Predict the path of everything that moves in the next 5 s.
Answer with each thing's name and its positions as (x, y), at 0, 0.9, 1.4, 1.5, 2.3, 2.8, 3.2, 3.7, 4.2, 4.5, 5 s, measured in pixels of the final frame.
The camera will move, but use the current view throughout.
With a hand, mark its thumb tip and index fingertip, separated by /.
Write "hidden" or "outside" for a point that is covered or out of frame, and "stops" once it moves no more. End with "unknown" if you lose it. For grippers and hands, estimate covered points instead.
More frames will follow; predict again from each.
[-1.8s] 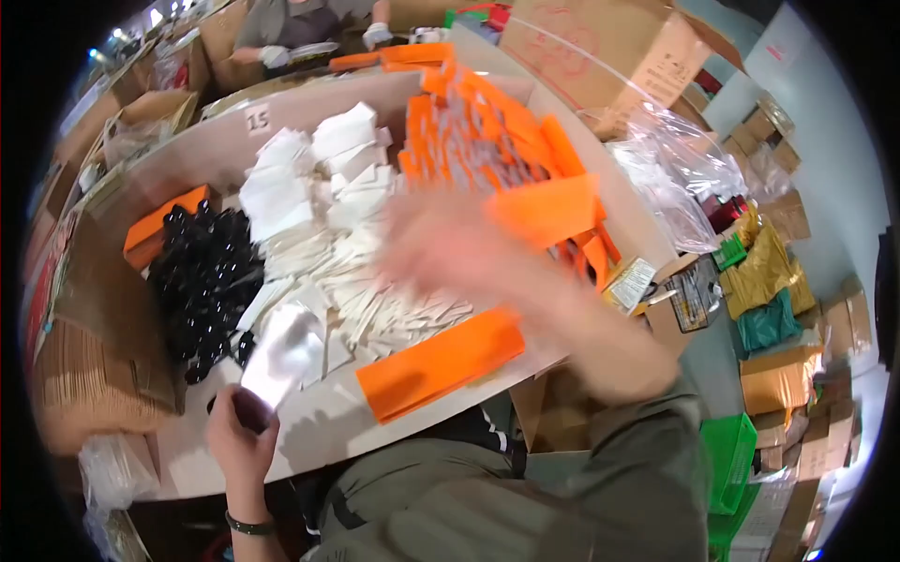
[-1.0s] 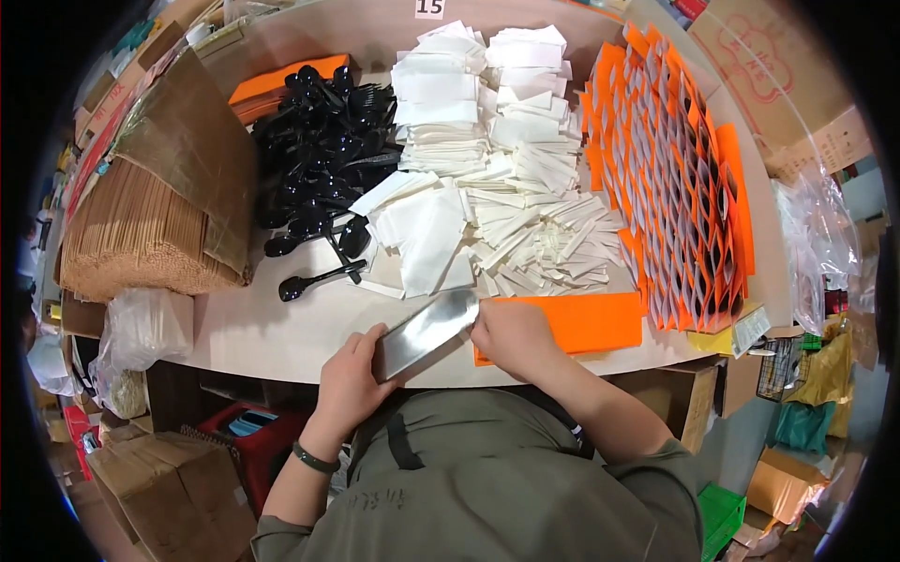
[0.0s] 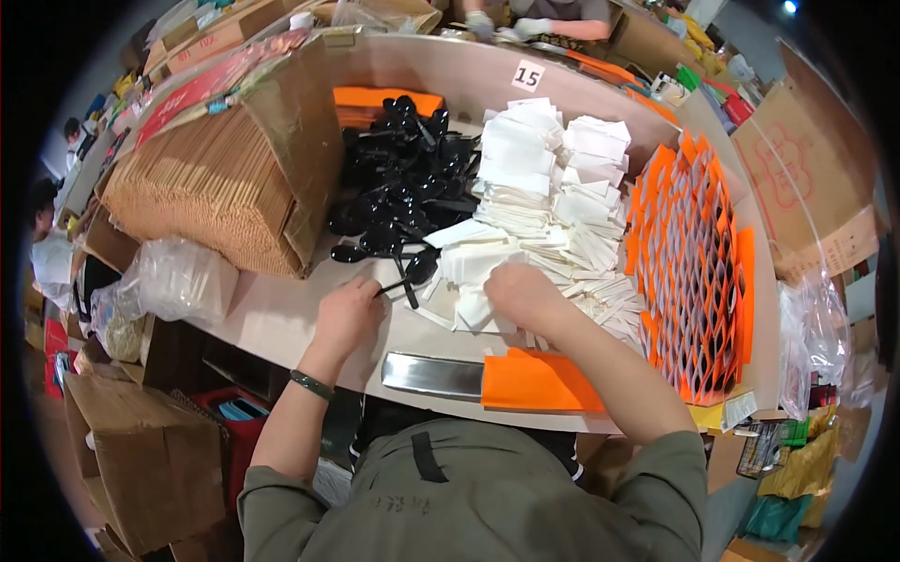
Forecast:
shiny metal scoop: (436, 377) (436, 377) (436, 377) (436, 377) (436, 377) (463, 370) (500, 307) (481, 316) (451, 377) (443, 370) (438, 365)
orange paper sleeve: (548, 385) (574, 378) (574, 380) (574, 378) (550, 388) (561, 402) (766, 307) hidden hidden hidden hidden
orange paper sleeve: hidden hidden hidden hidden hidden hidden (592, 378) (577, 378) (556, 373) (546, 384) (546, 384)
black plastic spoon: (387, 288) (446, 370) (424, 371) (428, 367) (435, 370) hidden hidden hidden hidden hidden hidden
folded white napkin: (478, 298) (459, 337) (447, 360) (447, 360) hidden hidden hidden hidden hidden hidden hidden
left hand: (378, 304)/(375, 297) (437, 376)/(442, 368) (253, 167)/(241, 167) (255, 153)/(242, 156) (428, 369)/(415, 351) (456, 395)/(454, 335) (456, 361)/(437, 340) (458, 380)/(445, 341) (435, 408)/(446, 354) (402, 357)/(401, 318) (384, 270)/(390, 262)
right hand: (499, 298)/(500, 296) (468, 397)/(458, 378) (470, 400)/(461, 382) (478, 399)/(466, 379) (469, 402)/(464, 374) (489, 402)/(492, 371) (691, 269)/(702, 268) (502, 374)/(525, 372) (469, 376)/(478, 371) (574, 281)/(576, 265) (497, 295)/(501, 296)

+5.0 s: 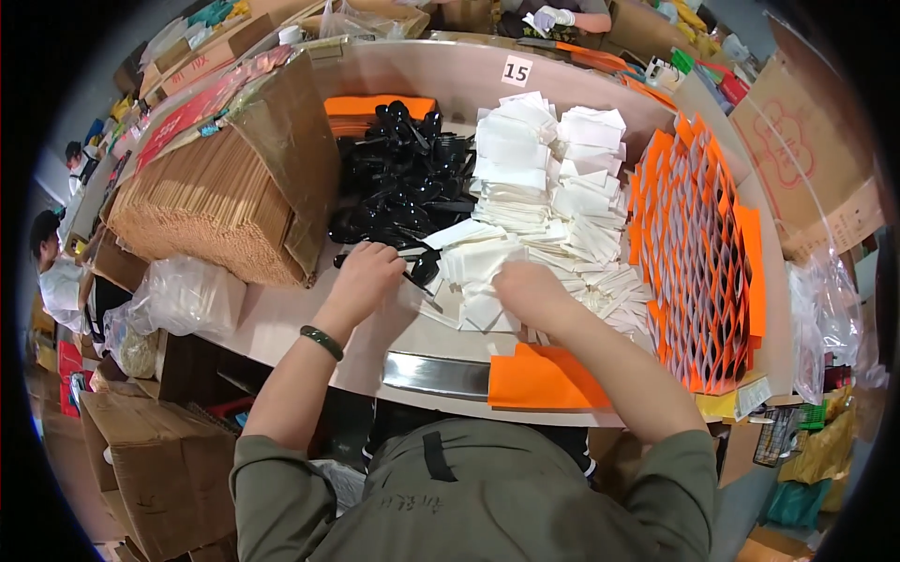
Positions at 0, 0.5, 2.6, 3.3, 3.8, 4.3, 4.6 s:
shiny metal scoop: (437, 377) (437, 377) (437, 377) (437, 377) (473, 363) (469, 332) (558, 379)
orange paper sleeve: (555, 384) (555, 384) (583, 372) (566, 385) (580, 383) (764, 291) hidden
black plastic spoon: (411, 275) (417, 278) (439, 364) (425, 368) hidden hidden hidden
folded white napkin: (481, 288) (487, 288) (459, 356) hidden hidden hidden hidden
left hand: (389, 278)/(395, 270) (394, 316)/(399, 304) (221, 167)/(218, 163) (408, 359)/(402, 350) (470, 392)/(457, 338) (440, 402)/(436, 375) (516, 429)/(512, 396)
right hand: (502, 296)/(506, 297) (504, 297)/(505, 295) (497, 396)/(481, 376) (482, 402)/(470, 376) (482, 395)/(487, 374) (650, 310)/(669, 292) (513, 391)/(521, 363)

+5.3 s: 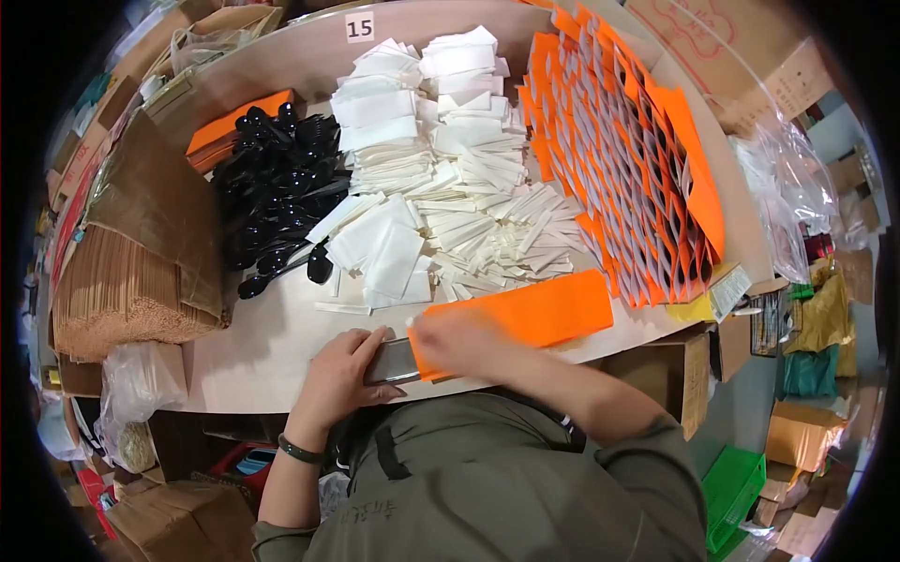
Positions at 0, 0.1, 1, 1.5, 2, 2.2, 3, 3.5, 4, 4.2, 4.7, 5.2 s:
shiny metal scoop: (394, 362) (392, 362) (369, 360) (369, 360) (369, 360) (369, 360) (369, 360) (369, 360) (369, 360) (369, 360) (372, 378) (342, 307)
orange paper sleeve: (506, 323) (486, 338) (486, 338) (486, 338) (496, 329) (497, 329) (511, 341) (509, 335) (502, 337) (497, 346) (518, 350) (717, 155)
black plastic spoon: hidden hidden (318, 262) (312, 272) (278, 291) (275, 299) (372, 354) (372, 355) (367, 362) (366, 356) hidden hidden
folded white napkin: hidden hidden (341, 298) (326, 376) (350, 362) (350, 362) (350, 362) (350, 362) hidden hidden hidden hidden
pair of wooden chopsticks: hidden hidden hidden hidden hidden hidden hidden (99, 273) (367, 346) (374, 335) hidden hidden
left hand: (391, 394)/(382, 332) (386, 387)/(372, 328) (318, 290)/(305, 282) (310, 297)/(298, 290) (284, 293)/(281, 278) (273, 296)/(271, 283) (136, 267)/(133, 267) (100, 311)/(97, 297) (312, 360)/(312, 353) (368, 347)/(344, 328) (380, 399)/(363, 339) (328, 351)/(307, 335)
right hand: (427, 342)/(428, 336) (478, 280)/(475, 265) (388, 274)/(394, 270) (385, 377)/(380, 355) (439, 381)/(437, 348) (435, 382)/(438, 354) (438, 374)/(417, 357) (439, 370)/(417, 355) (440, 373)/(412, 359) (428, 378)/(422, 347) (418, 389)/(401, 379) (636, 124)/(638, 104)

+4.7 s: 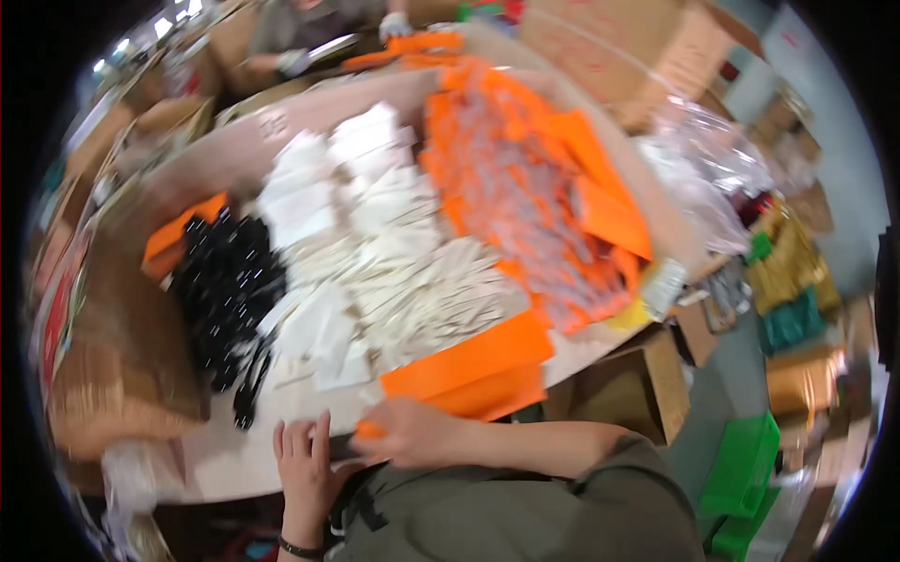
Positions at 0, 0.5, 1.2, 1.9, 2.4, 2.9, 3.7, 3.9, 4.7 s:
shiny metal scoop: (342, 448) (308, 387) (319, 388) (363, 403) (361, 353) (358, 439) (341, 436) stops
orange paper sleeve: (457, 403) (638, 159) (606, 128) hidden hidden hidden hidden hidden hidden
orange paper sleeve: (468, 360) (468, 360) (468, 360) (468, 360) (478, 369) (458, 375) (452, 385) (452, 385) (472, 368)
black plastic spoon: hidden hidden hidden (253, 395) (253, 395) (253, 395) (270, 368) (263, 376) (355, 434)
folded white napkin: hidden hidden hidden hidden hidden (338, 347) (333, 339) (338, 345) (348, 423)
left hand: (355, 466)/(325, 415) (302, 429)/(280, 417) (319, 436)/(298, 442) (381, 465)/(361, 444) (377, 414)/(355, 392) (362, 466)/(341, 419) (273, 384)/(268, 375) (270, 394)/(265, 387) (346, 449)/(343, 442)
right hand: (384, 452)/(366, 446) (537, 163)/(537, 142) (601, 154)/(616, 135) (567, 261)/(550, 216) (401, 410)/(422, 397) (384, 424)/(393, 420) (363, 334)/(360, 331) (358, 338)/(356, 332) (387, 433)/(367, 424)

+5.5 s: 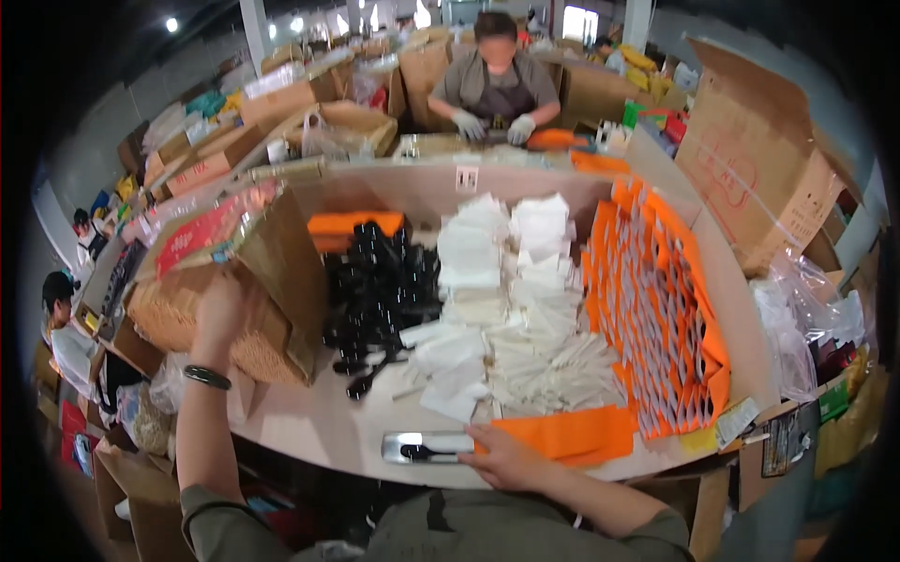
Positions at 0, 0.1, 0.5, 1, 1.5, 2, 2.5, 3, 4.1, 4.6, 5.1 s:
shiny metal scoop: (429, 448) (429, 448) (429, 448) (429, 448) (412, 399) (536, 474) (449, 459) (433, 452) (418, 445) stops
orange paper sleeve: (555, 440) (559, 440) (556, 442) (532, 454) (614, 357) (684, 235) (684, 235) (684, 235) hidden hidden hidden
orange paper sleeve: hidden hidden hidden hidden (564, 447) (563, 434) (557, 434) (525, 440) (525, 440) (542, 438) (554, 447)
black plastic spoon: (426, 452) (429, 449) (426, 452) (438, 433) hidden hidden hidden hidden hidden hidden hidden
black plastic spoon: hidden hidden hidden hidden hidden hidden hidden hidden (381, 372) (417, 446) (425, 455)
folded white napkin: hidden hidden hidden hidden hidden hidden hidden (461, 376) (430, 457) (445, 451) (445, 451)
pair of wooden chopsticks: hidden (215, 273) (411, 444) hidden hidden hidden hidden hidden hidden hidden hidden
left hand: (237, 293)/(229, 287) (211, 295)/(209, 284) (362, 449)/(361, 448) (447, 440)/(437, 423) (385, 403)/(383, 388) (497, 505)/(508, 469) (417, 484)/(417, 441) (399, 449)/(395, 423) (376, 388)/(370, 385) (383, 412)/(378, 409) (233, 292)/(227, 287)
right hand: (474, 467)/(459, 456) (477, 465)/(464, 454) (484, 467)/(461, 457) (469, 468)/(470, 442) (470, 395)/(474, 386) (504, 467)/(507, 446) (487, 446)/(496, 448) (552, 337)/(561, 336) (444, 459)/(454, 453) (462, 468)/(453, 451) (475, 476)/(459, 461)

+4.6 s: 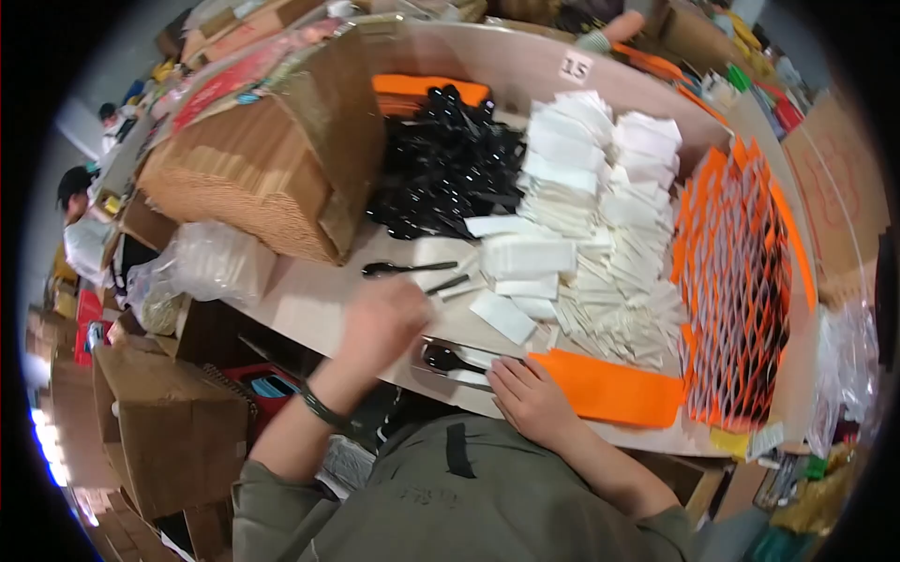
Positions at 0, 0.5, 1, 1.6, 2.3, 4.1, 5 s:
shiny metal scoop: (458, 362) (458, 362) (458, 362) (458, 362) (565, 398) (454, 367) (454, 367)
orange paper sleeve: hidden hidden hidden hidden (612, 391) (584, 393) (587, 391)
black plastic spoon: (444, 287) (444, 287) (444, 287) (444, 287) (444, 287) (444, 287) (438, 341)
folded white napkin: (502, 316) (502, 316) (502, 316) (502, 316) (502, 316) (497, 311) (457, 365)
left hand: (426, 317)/(420, 313) (259, 154)/(252, 148) (382, 349)/(381, 345) (515, 396)/(518, 359) (525, 441)/(536, 404) (266, 421)/(276, 415) (415, 351)/(422, 344)
right hand: (498, 397)/(493, 376) (508, 409)/(496, 388) (520, 402)/(501, 383) (516, 402)/(521, 377) (582, 404)/(594, 380) (508, 333)/(511, 331) (511, 384)/(512, 367)

